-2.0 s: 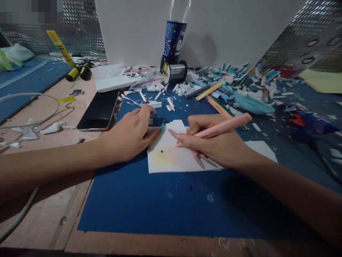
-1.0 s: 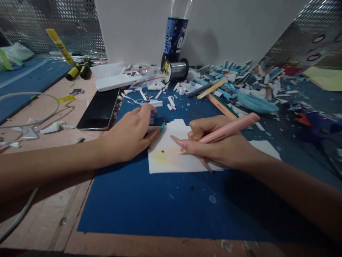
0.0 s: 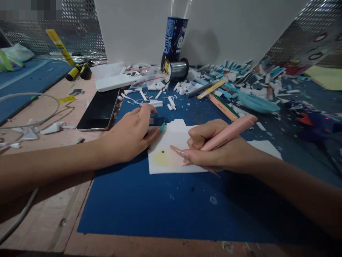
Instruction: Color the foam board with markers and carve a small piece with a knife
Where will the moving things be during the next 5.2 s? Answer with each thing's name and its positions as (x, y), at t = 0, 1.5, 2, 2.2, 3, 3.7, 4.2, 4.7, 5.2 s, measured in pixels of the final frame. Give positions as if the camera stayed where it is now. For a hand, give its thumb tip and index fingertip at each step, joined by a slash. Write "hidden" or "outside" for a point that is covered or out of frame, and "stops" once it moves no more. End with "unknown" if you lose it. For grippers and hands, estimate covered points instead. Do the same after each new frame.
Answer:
pink acrylic marker: (224, 136) hidden (222, 135) (221, 131) (223, 129) (228, 138) (227, 141) stops

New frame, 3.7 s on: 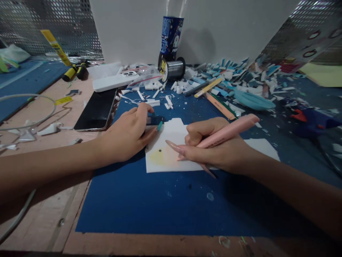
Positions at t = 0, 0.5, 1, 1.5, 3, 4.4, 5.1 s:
pink acrylic marker: (223, 135) (222, 138) (222, 139) (222, 140) (221, 136) (232, 121) (225, 119)
left hand: (157, 127)/(153, 115) (156, 127)/(153, 115) (157, 127)/(153, 115) (156, 127)/(153, 115) (157, 127)/(152, 115) (153, 126)/(149, 118) (151, 126)/(149, 122)
right hand: (175, 148)/(210, 149) (174, 150)/(211, 151) (175, 152)/(211, 152) (175, 156)/(212, 148) (174, 148)/(209, 149) (179, 127)/(218, 135) (178, 125)/(210, 133)

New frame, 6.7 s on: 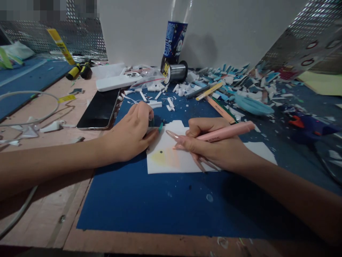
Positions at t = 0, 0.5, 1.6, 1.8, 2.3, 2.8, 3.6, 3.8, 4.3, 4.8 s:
pink acrylic marker: (217, 136) (217, 134) (219, 138) (220, 138) (220, 140) (220, 141) (222, 137) (220, 136) (222, 135) (222, 142)
right hand: (173, 137)/(208, 148) (173, 136)/(207, 147) (176, 143)/(213, 148) (175, 147)/(211, 152) (176, 151)/(210, 152) (176, 152)/(212, 152) (176, 146)/(211, 150) (176, 143)/(211, 147) (179, 140)/(214, 145) (178, 155)/(215, 151)

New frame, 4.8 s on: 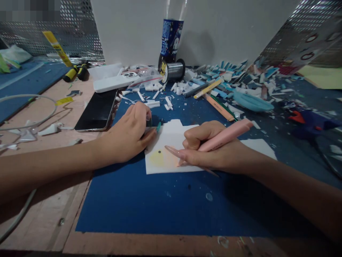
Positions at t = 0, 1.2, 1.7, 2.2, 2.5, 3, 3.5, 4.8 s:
pink acrylic marker: (220, 140) hidden (221, 139) (221, 141) (221, 138) (220, 136) (229, 121) (213, 119)
left hand: (153, 127)/(149, 122) (152, 127)/(149, 123) (152, 127)/(149, 122) (152, 127)/(149, 122) (152, 127)/(149, 122) (152, 128)/(150, 122) (143, 111)/(146, 112) (157, 122)/(161, 120)

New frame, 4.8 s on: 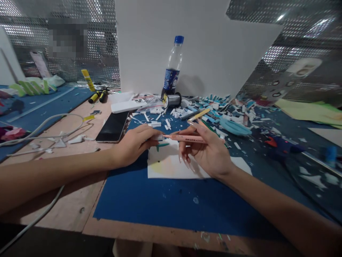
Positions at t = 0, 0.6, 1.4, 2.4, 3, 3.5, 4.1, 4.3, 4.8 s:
pink acrylic marker: (191, 139) (203, 141) (198, 143) (196, 145) (197, 146) (198, 147) stops
translucent marker cap: (158, 137) (151, 131) (153, 127) stops
left hand: (158, 138)/(161, 137) (154, 138)/(148, 137) stops
right hand: (196, 125)/(180, 135) (183, 131)/(188, 145) (169, 147)/(191, 152) (170, 147)/(191, 152) (170, 149)/(193, 153) (170, 152)/(194, 155) (170, 157)/(193, 157) (170, 157)/(193, 156) (170, 160)/(193, 158)

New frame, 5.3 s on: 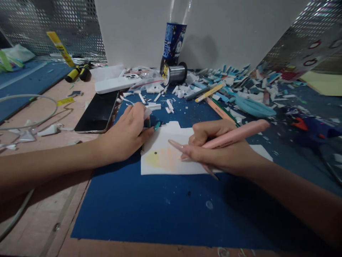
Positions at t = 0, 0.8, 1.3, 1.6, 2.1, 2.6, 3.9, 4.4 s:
pink acrylic marker: (222, 143) (227, 147) (226, 148) (226, 148) (226, 148) (227, 134) (223, 137) (224, 141)

